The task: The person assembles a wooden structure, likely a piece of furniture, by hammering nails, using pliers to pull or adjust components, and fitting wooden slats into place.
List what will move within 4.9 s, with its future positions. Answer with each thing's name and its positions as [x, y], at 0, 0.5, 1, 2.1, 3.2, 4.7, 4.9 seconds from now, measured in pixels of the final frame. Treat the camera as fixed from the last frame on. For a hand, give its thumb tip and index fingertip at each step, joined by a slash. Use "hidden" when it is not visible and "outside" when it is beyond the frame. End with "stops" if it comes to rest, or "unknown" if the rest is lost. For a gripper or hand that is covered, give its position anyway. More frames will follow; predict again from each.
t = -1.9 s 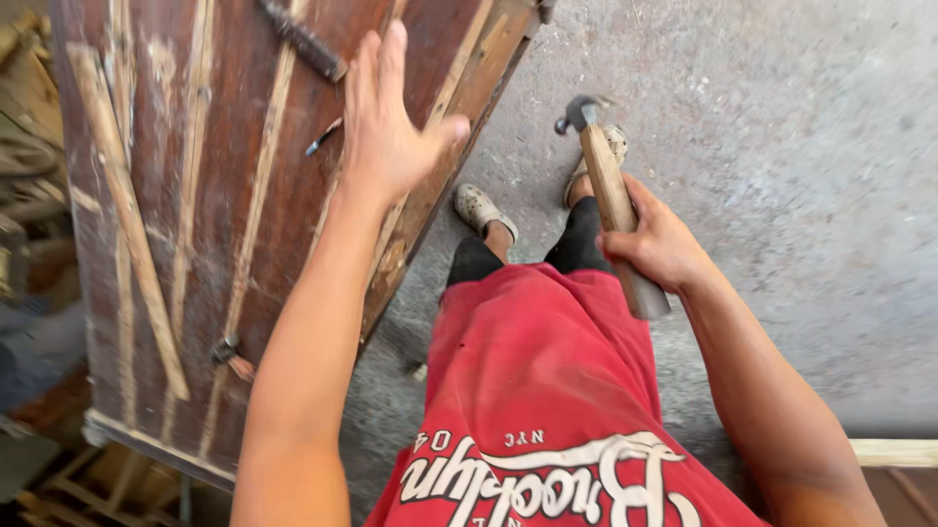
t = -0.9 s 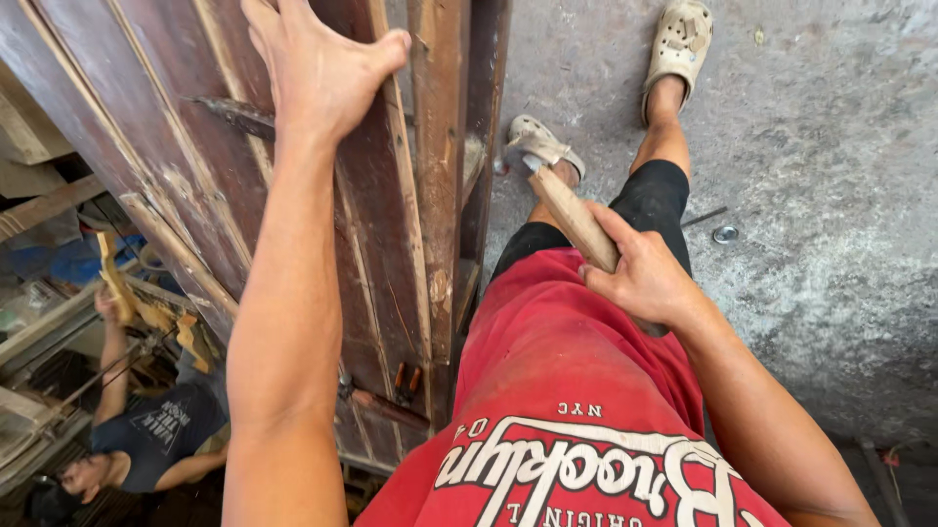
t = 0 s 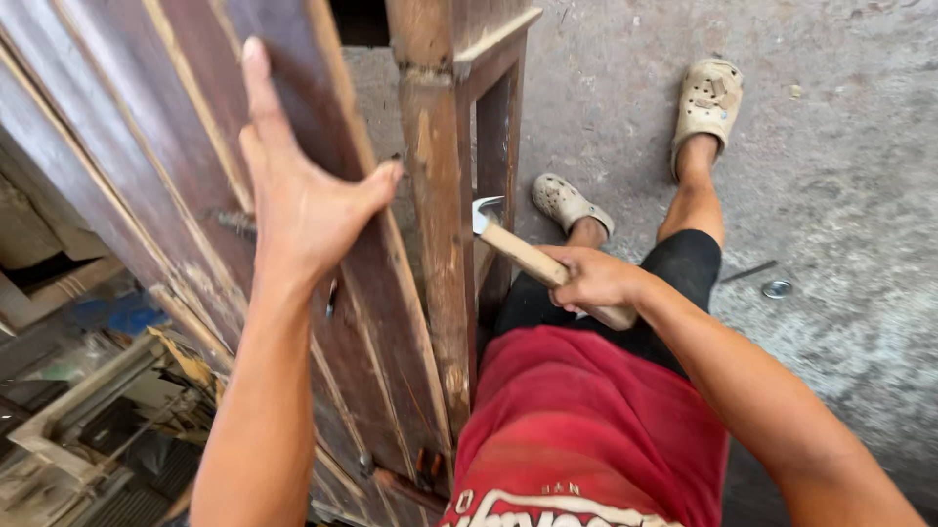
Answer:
claw hammer with light wooden handle: [542, 265] [468, 236] [467, 207] [468, 209] [457, 218] [482, 199] [452, 235]
dark brown cracked wooden plank: [334, 161] [299, 121] [266, 160] [271, 143] [258, 162] [257, 182] [262, 177]
left hand: [387, 171]/[237, 47] [395, 195]/[249, 67] [380, 201]/[242, 113] [384, 179]/[252, 105] [371, 191]/[243, 125] [368, 197]/[258, 147] [366, 196]/[251, 126]
right hand: [559, 290]/[528, 251] [472, 246]/[452, 236] [440, 234]/[425, 215] [454, 217]/[452, 216] [450, 225]/[455, 225] [472, 228]/[470, 228] [464, 252]/[469, 248]

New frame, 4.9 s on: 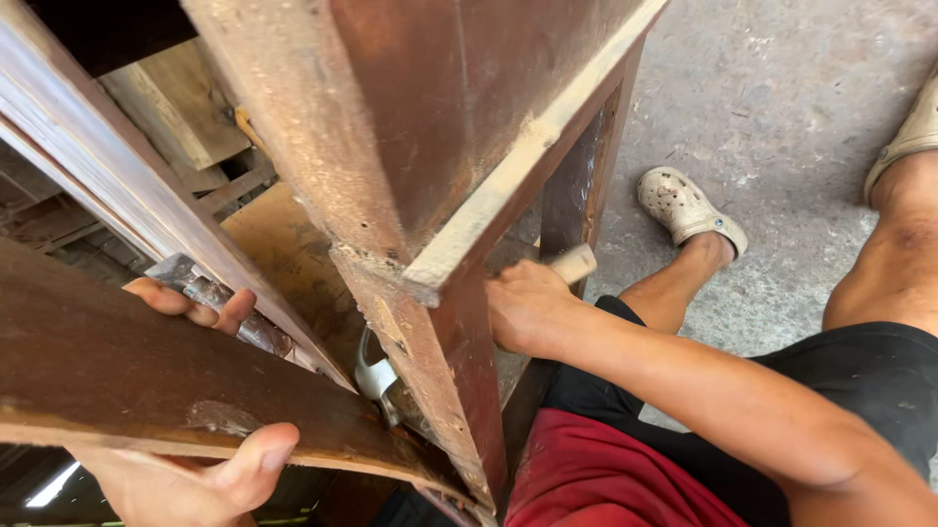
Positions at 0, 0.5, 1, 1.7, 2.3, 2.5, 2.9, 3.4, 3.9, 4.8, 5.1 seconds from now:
claw hammer with light wooden handle: [495, 305] [532, 256] [924, 411] outside outside [376, 491] [379, 465] [396, 485] [370, 498] [300, 509] [329, 486]
dark brown cracked wooden plank: [147, 373] [223, 295] [278, 328] [323, 320] [356, 315] [351, 308] [347, 312] [389, 325] [376, 326] [196, 468] [285, 395]
left hand: [288, 417]/[113, 313] [360, 360]/[99, 286] [292, 309]/[187, 225] [264, 330]/[204, 224] [273, 313]/[202, 198] [272, 325]/[241, 233] [255, 327]/[207, 217] [279, 324]/[247, 236] [259, 333]/[216, 226] [154, 418]/[163, 405] [366, 494]/[339, 435]
right hand: [507, 333]/[516, 324] [556, 246]/[546, 233] [930, 475]/outside outside outside outside/[376, 491] [391, 502]/[390, 461] [403, 509]/[403, 493] outside/[372, 505] outside/[305, 514] outside/[332, 501]

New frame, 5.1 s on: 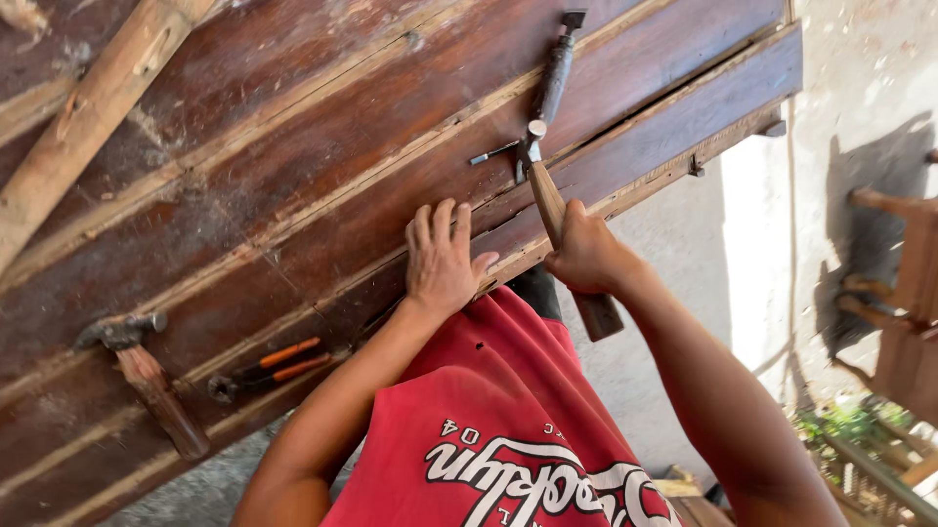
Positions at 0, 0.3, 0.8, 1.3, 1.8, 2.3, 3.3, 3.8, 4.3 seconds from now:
claw hammer with light wooden handle: [558, 222] [560, 221] [580, 210] [584, 208] [573, 224] [593, 253] outside outside outside
dark brown cracked wooden plank: [616, 164] [599, 170] [612, 169] [578, 191] [597, 185] [602, 209] [643, 258] [256, 349] outside
left hand: [493, 255]/[461, 206] [492, 245]/[470, 201] [499, 249]/[473, 204] [495, 251]/[470, 212] [493, 250]/[469, 221] [505, 263]/[475, 235] [440, 363]/[423, 331] [290, 396]/[293, 355] outside
right hand: [556, 255]/[574, 228] [549, 250]/[573, 225] [581, 242]/[592, 212] [575, 243]/[583, 218] [567, 262]/[573, 236] [573, 298]/[596, 267] outside/[805, 504] outside/[657, 512] outside/[504, 525]

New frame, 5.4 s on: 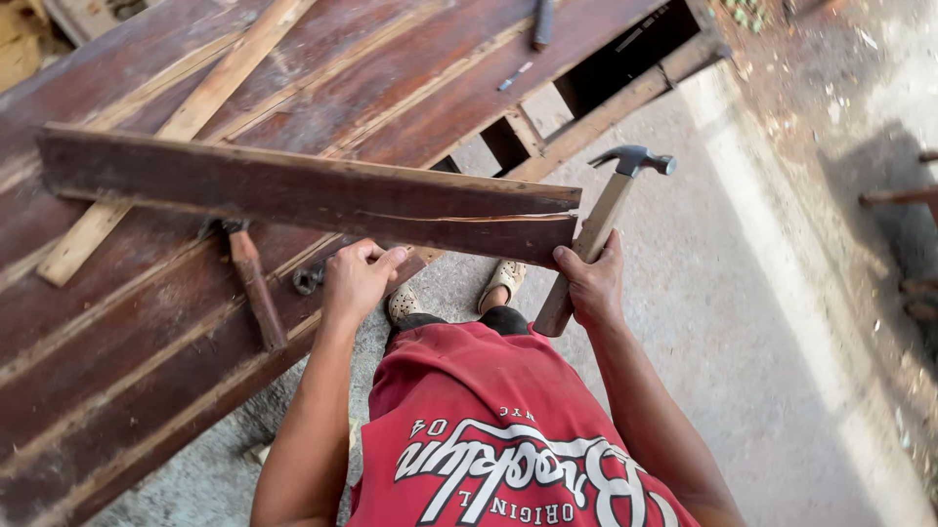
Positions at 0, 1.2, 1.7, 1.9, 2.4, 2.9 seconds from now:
claw hammer with light wooden handle: [595, 237] [611, 234] [607, 243] [602, 247] [617, 245] [616, 254]
dark brown cracked wooden plank: [315, 193] [348, 207] [338, 217] [333, 218] [333, 223] [305, 194]
left hand: [408, 237]/[405, 249] [516, 269]/[538, 174] [510, 284]/[536, 192] [516, 291]/[535, 196] [506, 291]/[534, 202] [485, 229]/[498, 218]
right hand: [559, 247]/[583, 226] [574, 252]/[603, 225] [569, 260]/[595, 233] [569, 262]/[594, 234] [589, 255]/[602, 235] [601, 250]/[602, 239]

